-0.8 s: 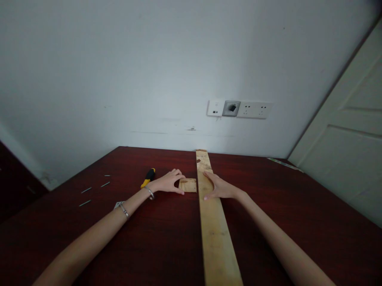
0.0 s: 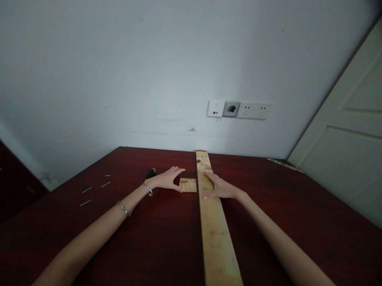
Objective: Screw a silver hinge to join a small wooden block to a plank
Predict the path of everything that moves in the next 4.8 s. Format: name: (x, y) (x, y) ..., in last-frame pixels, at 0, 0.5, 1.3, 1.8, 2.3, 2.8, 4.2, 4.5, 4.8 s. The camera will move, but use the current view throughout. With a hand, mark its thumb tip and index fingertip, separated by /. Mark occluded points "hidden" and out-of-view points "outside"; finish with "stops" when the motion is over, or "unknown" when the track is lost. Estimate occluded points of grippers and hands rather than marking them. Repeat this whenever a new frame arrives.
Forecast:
silver hinge: hidden (118, 209) (115, 212) (115, 212) (123, 201) (177, 159) (195, 153) stops
left hand: (182, 192)/(186, 171) (136, 173)/(140, 169) (81, 213)/(84, 215) (78, 213)/(86, 211) (100, 189)/(105, 189) (164, 137)/(166, 136) (196, 154)/(194, 154) (196, 156)/(195, 156) (196, 157)/(195, 158)
right hand: (204, 198)/(204, 172) (185, 181)/(181, 168) (113, 226)/(117, 208) (113, 219)/(116, 208) (119, 209)/(118, 189) (178, 166)/(180, 145) (197, 157)/(203, 138) (196, 158)/(197, 155) (195, 156)/(197, 157)

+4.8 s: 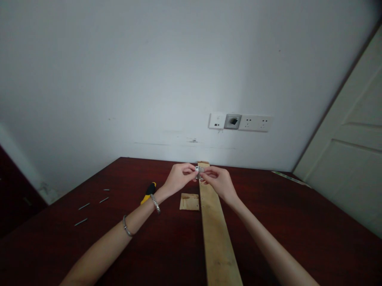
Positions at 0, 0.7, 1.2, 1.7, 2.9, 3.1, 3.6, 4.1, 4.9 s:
left hand: (199, 173)/(198, 174) (198, 173)/(200, 175) (200, 179)/(198, 178) (200, 175)/(198, 176) (203, 173)/(206, 169) (203, 171)/(206, 169) (201, 169)/(204, 170) (196, 167)/(200, 168) (198, 171)/(202, 171)
right hand: (199, 174)/(201, 174) (197, 177)/(199, 172) (195, 183)/(197, 177) (197, 180)/(197, 174) (203, 172)/(201, 171) (203, 172)/(200, 171) (198, 176)/(198, 172) (205, 172)/(205, 165) (202, 182)/(201, 168)

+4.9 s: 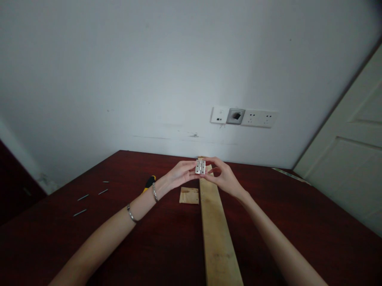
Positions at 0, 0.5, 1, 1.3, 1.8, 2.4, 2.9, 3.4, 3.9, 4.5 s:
silver hinge: (201, 166) (202, 167) (201, 173) (200, 172) (199, 169) (200, 165) (202, 169) (203, 170) (199, 172) (201, 189)
left hand: (198, 164)/(203, 165) (197, 169)/(202, 167) (199, 168)/(199, 168) (199, 170)/(200, 169) (198, 168)/(198, 165) (200, 167)/(197, 164) (200, 180)/(203, 162) (202, 179)/(206, 164) (198, 180)/(204, 169) (201, 196)/(201, 190)
right hand: (203, 175)/(201, 162) (203, 176)/(205, 163) (203, 179)/(203, 168) (202, 178)/(202, 168) (202, 177)/(202, 161) (200, 170)/(200, 171) (204, 166)/(203, 170) (204, 169)/(203, 172) (202, 173)/(203, 165) (204, 196)/(201, 185)

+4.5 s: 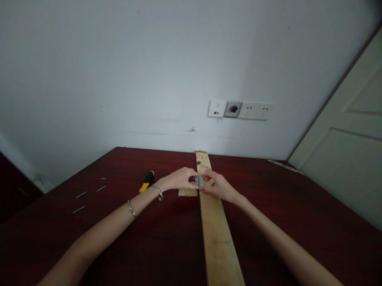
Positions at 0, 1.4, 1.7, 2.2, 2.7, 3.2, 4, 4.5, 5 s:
silver hinge: (199, 182) (199, 190) stops
left hand: (199, 189)/(199, 183) (198, 196)/(197, 189) stops
right hand: (201, 188)/(199, 178) (202, 195)/(200, 186) (202, 195)/(200, 186) (203, 195)/(201, 187) (205, 191)/(204, 191) (203, 193)/(200, 188) stops

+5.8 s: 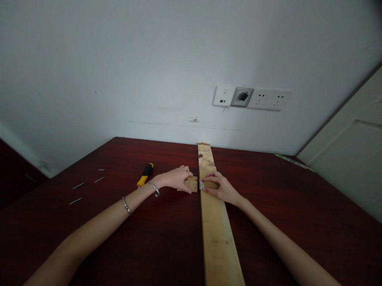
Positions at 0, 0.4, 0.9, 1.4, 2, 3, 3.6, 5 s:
left hand: (191, 194)/(192, 179) (191, 195)/(192, 180) (198, 194)/(198, 180) (199, 192)/(199, 184) (199, 192)/(199, 183) (197, 196)/(198, 178) (193, 197)/(195, 180) (193, 197)/(197, 180)

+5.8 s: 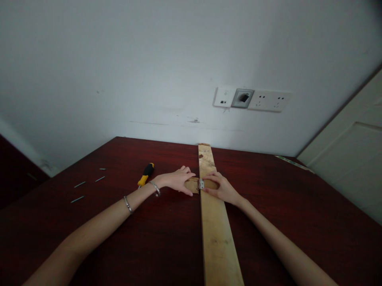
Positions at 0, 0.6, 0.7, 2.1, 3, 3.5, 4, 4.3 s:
left hand: (192, 198)/(197, 178) (192, 198)/(196, 177) (192, 198)/(196, 177) (191, 198)/(196, 177) (134, 149)/(137, 149) (74, 195)/(78, 193) (74, 206)/(76, 203) (74, 204)/(74, 205)
right hand: (204, 189)/(202, 180) (204, 189)/(202, 182) (204, 189)/(202, 182) (206, 186)/(203, 179) (216, 178)/(217, 166) (215, 179)/(214, 171) stops

